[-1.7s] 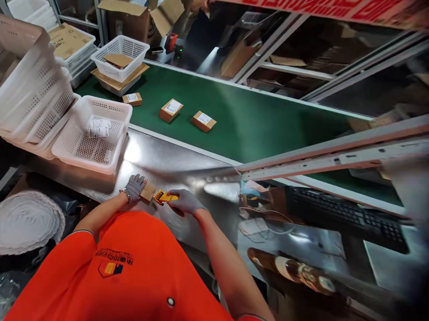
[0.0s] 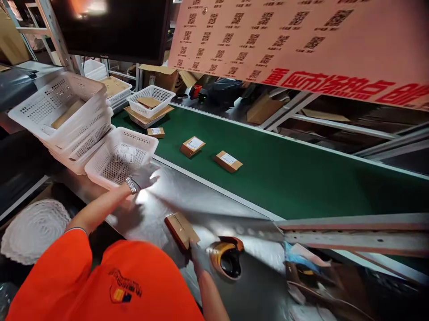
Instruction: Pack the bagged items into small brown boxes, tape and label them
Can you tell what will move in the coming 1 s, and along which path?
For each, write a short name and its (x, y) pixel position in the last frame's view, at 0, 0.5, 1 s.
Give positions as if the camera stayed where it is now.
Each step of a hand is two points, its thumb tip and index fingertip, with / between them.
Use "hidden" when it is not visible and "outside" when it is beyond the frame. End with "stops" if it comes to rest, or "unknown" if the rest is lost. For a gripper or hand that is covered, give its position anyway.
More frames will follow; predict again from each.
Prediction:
white shipping label: (127, 153) (127, 153) (142, 162)
right hand: (191, 234)/(189, 236) (182, 236)/(181, 225) unknown

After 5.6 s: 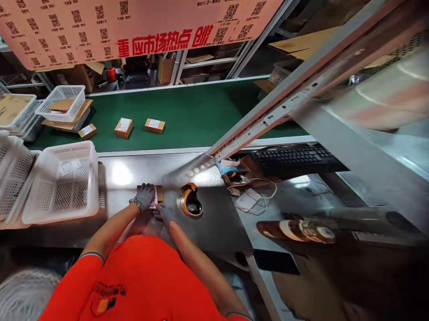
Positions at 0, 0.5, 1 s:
left hand: (154, 200)/(157, 193) (155, 204)/(156, 189) (144, 211)/(148, 192)

